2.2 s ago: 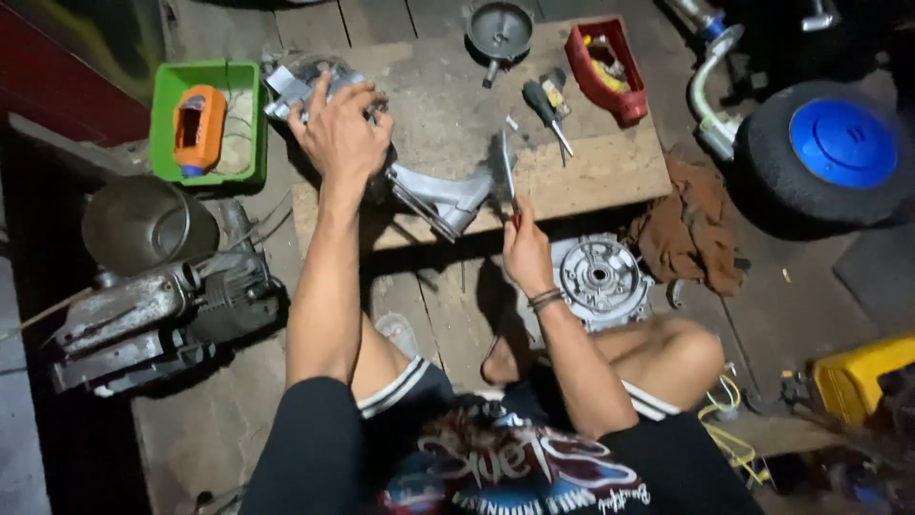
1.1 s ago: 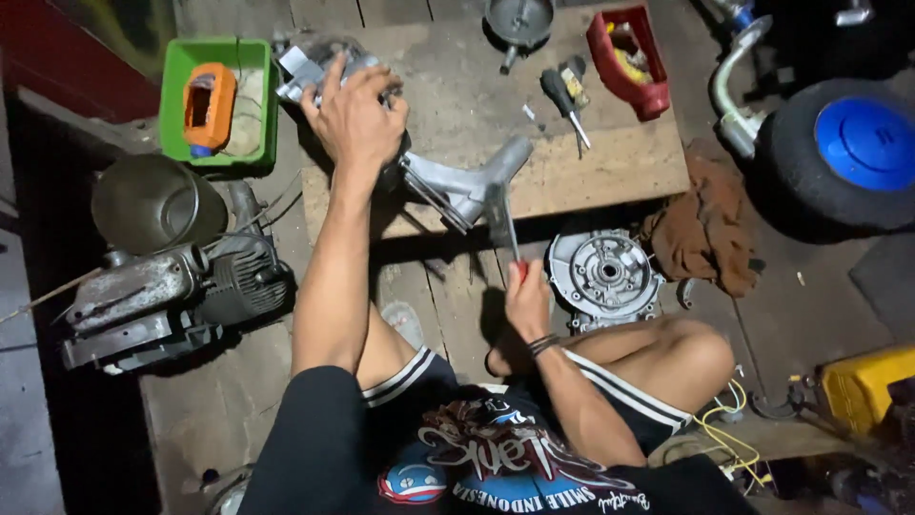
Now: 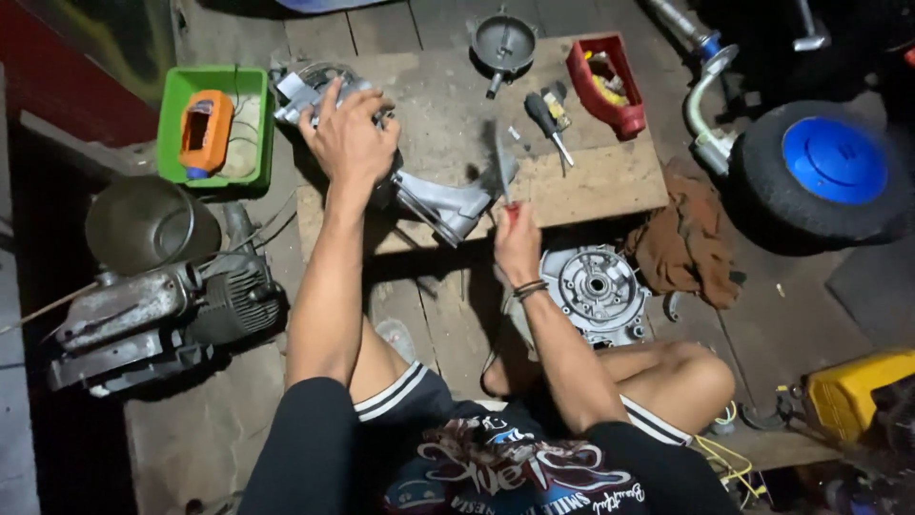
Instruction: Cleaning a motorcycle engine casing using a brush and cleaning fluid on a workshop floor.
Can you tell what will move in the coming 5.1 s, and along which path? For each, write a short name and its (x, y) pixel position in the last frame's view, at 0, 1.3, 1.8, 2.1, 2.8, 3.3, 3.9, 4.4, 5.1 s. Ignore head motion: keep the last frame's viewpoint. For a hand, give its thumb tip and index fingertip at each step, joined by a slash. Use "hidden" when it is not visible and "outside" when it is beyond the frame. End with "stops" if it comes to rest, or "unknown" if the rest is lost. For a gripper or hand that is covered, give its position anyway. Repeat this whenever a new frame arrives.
wire brush with red handle: (503, 172) (510, 173) (499, 176) (515, 190) (507, 220) (520, 224) (505, 167) (494, 181) (494, 224)
right hand: (504, 214)/(511, 207) (508, 216)/(517, 210) (498, 217)/(506, 211) (515, 231)/(526, 221) (511, 259)/(519, 250) (528, 259)/(535, 249) (510, 213)/(514, 201) (495, 222)/(500, 213) (501, 265)/(506, 253)

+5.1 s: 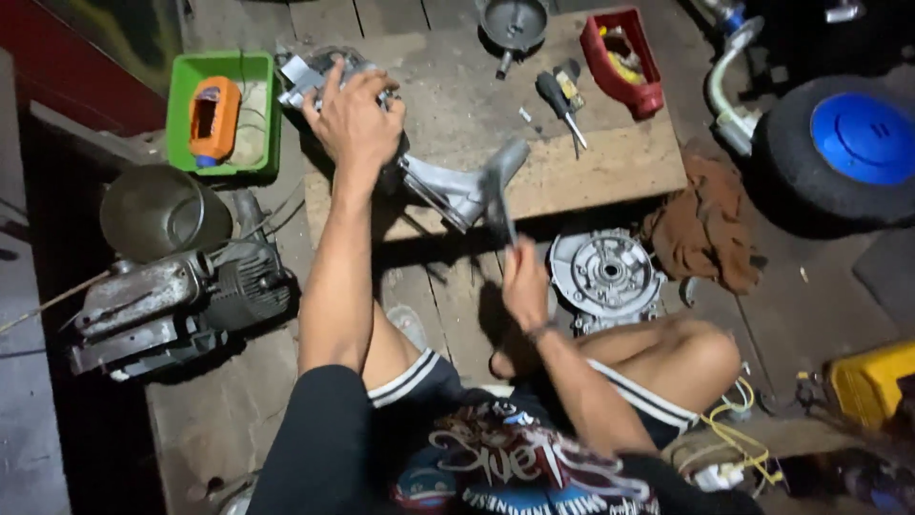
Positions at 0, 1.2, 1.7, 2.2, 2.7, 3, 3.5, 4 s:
wire brush with red handle: (503, 215) (495, 199) (507, 198) (507, 212) (519, 222) (513, 163) (515, 171) (513, 162)
right hand: (510, 256)/(516, 244) (499, 242)/(506, 229) (505, 238)/(511, 226) (507, 250)/(513, 239) (521, 263)/(526, 259) (510, 207)/(515, 203) stops

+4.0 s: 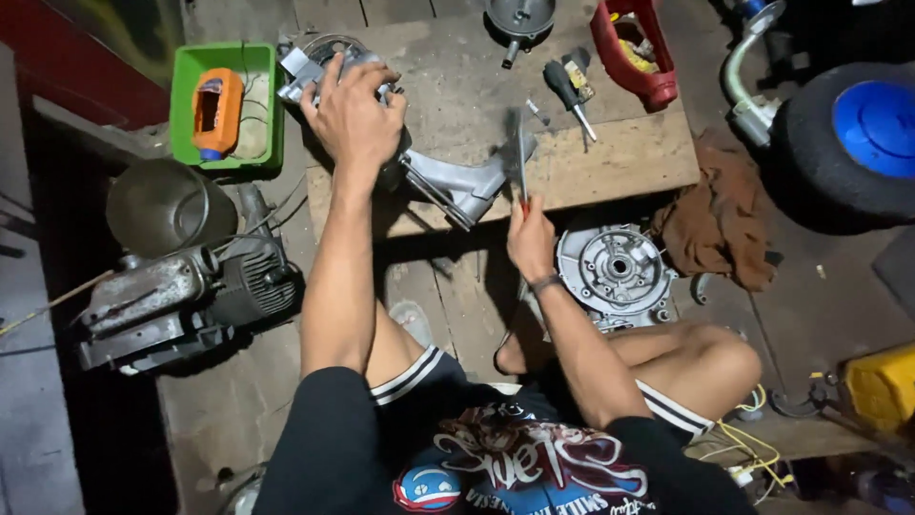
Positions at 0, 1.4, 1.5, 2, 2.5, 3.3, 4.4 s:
wire brush with red handle: (519, 160) (508, 239) (520, 238) (544, 241) (541, 244) (533, 238) (535, 238)
left hand: (390, 95)/(393, 79) (394, 90)/(392, 73) (392, 84)/(387, 69) (260, 119)/(296, 63) (289, 112)/(320, 133) (329, 122)/(325, 115) (461, 224)/(449, 143)
right hand: (516, 209)/(524, 199) (513, 278)/(521, 267) (521, 278)/(528, 266) (532, 283)/(545, 269) (530, 286)/(542, 272) (523, 278)/(538, 267) (526, 277)/(532, 273)

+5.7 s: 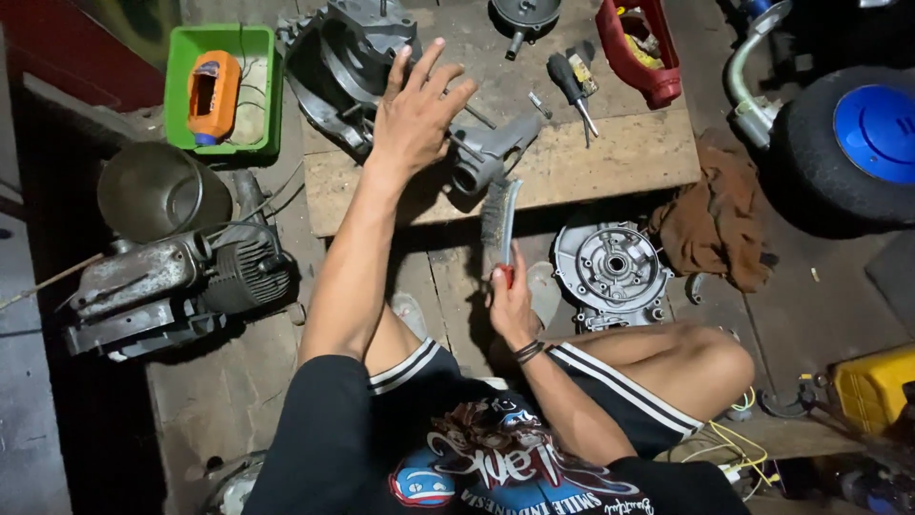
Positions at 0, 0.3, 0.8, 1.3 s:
wire brush with red handle: (502, 229) (512, 208) (522, 176) (529, 149)
right hand: (499, 272)/(517, 244) (504, 251)/(522, 223) (508, 228)/(525, 203) (518, 196)/(534, 168)

